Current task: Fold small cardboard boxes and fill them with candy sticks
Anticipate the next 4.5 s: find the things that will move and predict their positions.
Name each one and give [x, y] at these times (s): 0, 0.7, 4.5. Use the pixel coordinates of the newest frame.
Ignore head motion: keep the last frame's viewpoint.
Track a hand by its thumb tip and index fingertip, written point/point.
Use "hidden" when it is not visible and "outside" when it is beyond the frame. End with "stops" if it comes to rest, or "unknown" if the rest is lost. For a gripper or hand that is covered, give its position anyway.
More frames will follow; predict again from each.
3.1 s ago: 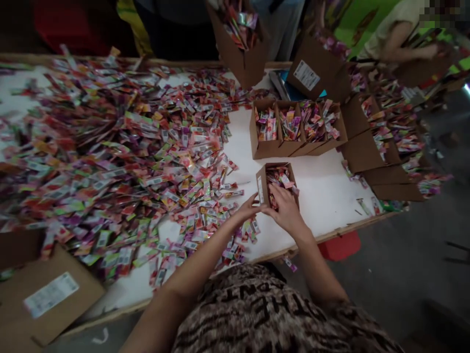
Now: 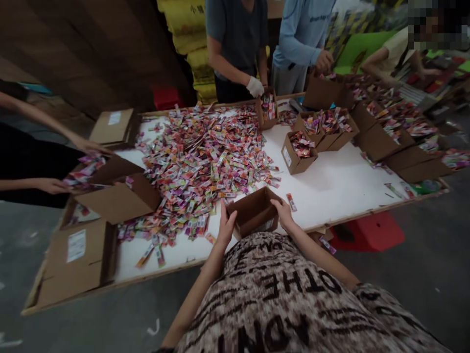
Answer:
small cardboard box with white label: [254, 213] [257, 218] [222, 188]
left hand: [233, 211]/[222, 200] [241, 224]/[244, 220] unknown
right hand: [274, 199]/[272, 198] [269, 223]/[267, 214] [235, 185]/[235, 166]

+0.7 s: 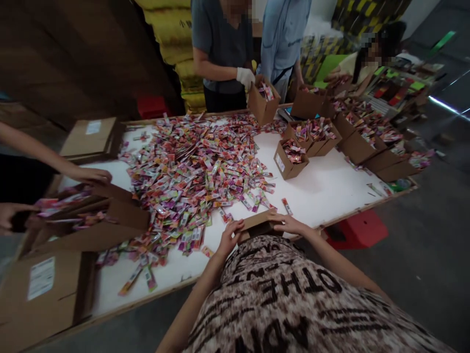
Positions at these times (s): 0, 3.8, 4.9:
small cardboard box with white label: [257, 225] [223, 198] [225, 196]
right hand: [270, 228]/[267, 219] [234, 192]/[233, 174] [221, 197]/[220, 194]

